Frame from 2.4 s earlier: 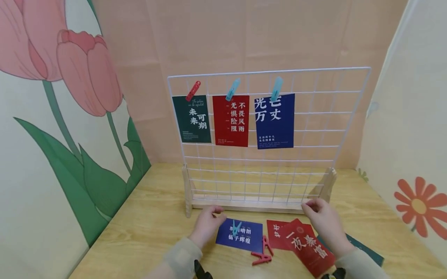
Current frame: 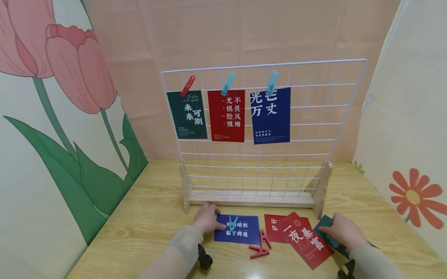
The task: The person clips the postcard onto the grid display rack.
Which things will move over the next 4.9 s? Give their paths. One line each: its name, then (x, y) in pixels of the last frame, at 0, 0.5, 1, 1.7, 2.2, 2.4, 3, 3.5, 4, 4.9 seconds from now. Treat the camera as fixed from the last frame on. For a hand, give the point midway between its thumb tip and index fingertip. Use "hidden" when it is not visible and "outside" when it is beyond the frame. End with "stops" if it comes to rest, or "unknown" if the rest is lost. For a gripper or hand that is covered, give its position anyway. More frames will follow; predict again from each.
blue postcard with two lines of white text: (237, 229) (237, 230) (238, 229) (237, 228) (237, 227) (236, 226) (232, 216) (231, 210) (230, 209) (219, 196)
light blue clothespin: (233, 224) (233, 224) (233, 224) (233, 224) (232, 222) (231, 221) (229, 244) stops
left hand: (231, 221) (231, 222) (231, 221) (231, 220) (230, 218) (228, 214) (222, 204) (221, 202) (219, 200) (205, 191)
right hand: (336, 228) (335, 228) (335, 229) (335, 230) (335, 230) (335, 230) (335, 230) (336, 226) (327, 211) (282, 201)

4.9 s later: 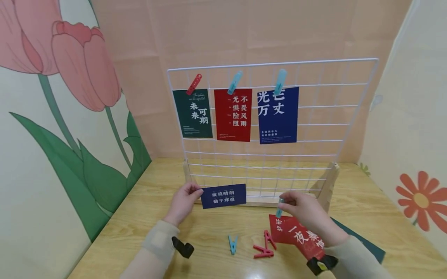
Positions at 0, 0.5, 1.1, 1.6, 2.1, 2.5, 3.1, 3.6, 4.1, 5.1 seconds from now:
blue postcard with two lines of white text: (223, 196) (219, 187) (215, 182) (212, 170) (211, 166) stops
light blue clothespin: (280, 208) (262, 198) (251, 189) (246, 182) (243, 179) (239, 180) (228, 172) (221, 155) (222, 151) (218, 152)
left hand: (209, 190) (204, 181) (199, 173) (196, 162) (197, 157) stops
right hand: (288, 203) (271, 194) (260, 186) (254, 179) (253, 177) (248, 178) (237, 170) (228, 155) (232, 148) (229, 147)

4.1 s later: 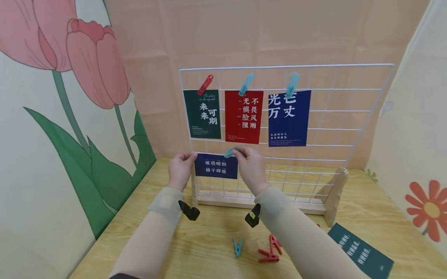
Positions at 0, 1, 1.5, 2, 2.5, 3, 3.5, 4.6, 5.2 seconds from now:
left hand: (203, 154) (203, 154) (203, 154) (202, 154) (205, 160) (227, 179) (245, 202) (245, 227) (249, 244)
right hand: (240, 150) (236, 149) (237, 149) (243, 166) (261, 181) (278, 191) (298, 201) (322, 232) (321, 233)

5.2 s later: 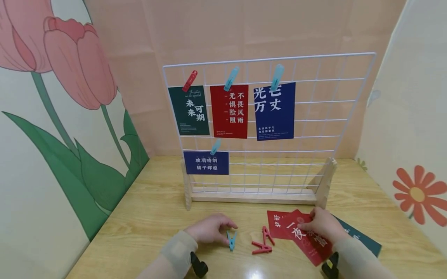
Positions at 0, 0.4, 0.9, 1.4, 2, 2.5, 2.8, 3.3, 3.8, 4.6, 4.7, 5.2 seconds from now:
red postcard reading 一夜暴富: (309, 236) (309, 236) (309, 236) (307, 236) (306, 236) (307, 232) (309, 231) (305, 226) (292, 214) (271, 198) (267, 197) (258, 188)
light blue clothespin: (231, 241) (236, 243) (236, 241) (236, 241) (235, 240) (236, 240) (236, 239) (235, 231) (232, 222) (230, 208) (228, 206) (226, 196)
left hand: (242, 237) (242, 240) (240, 239) (239, 239) (239, 239) (239, 239) (239, 237) (238, 229) (235, 220) (232, 205) (232, 203) (229, 191)
right hand: (312, 222) (312, 223) (312, 224) (310, 225) (306, 223) (307, 212) (310, 209) (308, 198) (308, 189) (292, 179) (289, 178) (279, 172)

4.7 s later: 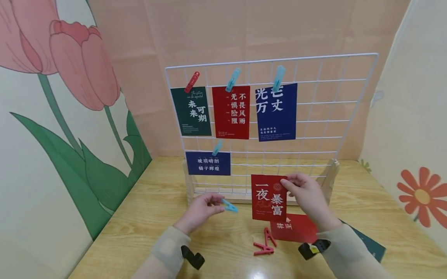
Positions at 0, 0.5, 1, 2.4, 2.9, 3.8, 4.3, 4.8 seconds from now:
red postcard reading 一夜暴富: (269, 198) (259, 188) (250, 179) (246, 171) stops
light blue clothespin: (230, 206) (228, 196) (229, 180) (234, 153) (237, 151) (242, 151) stops
left hand: (233, 204) (231, 192) (231, 177) (240, 152) (242, 149) (247, 146) (249, 146) (251, 148)
right hand: (291, 179) (281, 173) (271, 166) (266, 157) stops

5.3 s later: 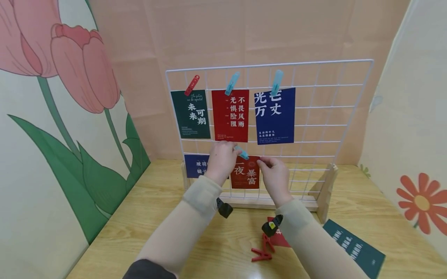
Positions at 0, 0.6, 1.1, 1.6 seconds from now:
left hand: (250, 150) (246, 157) (243, 180) (253, 212)
right hand: (267, 159) (268, 164) (272, 185) (285, 207)

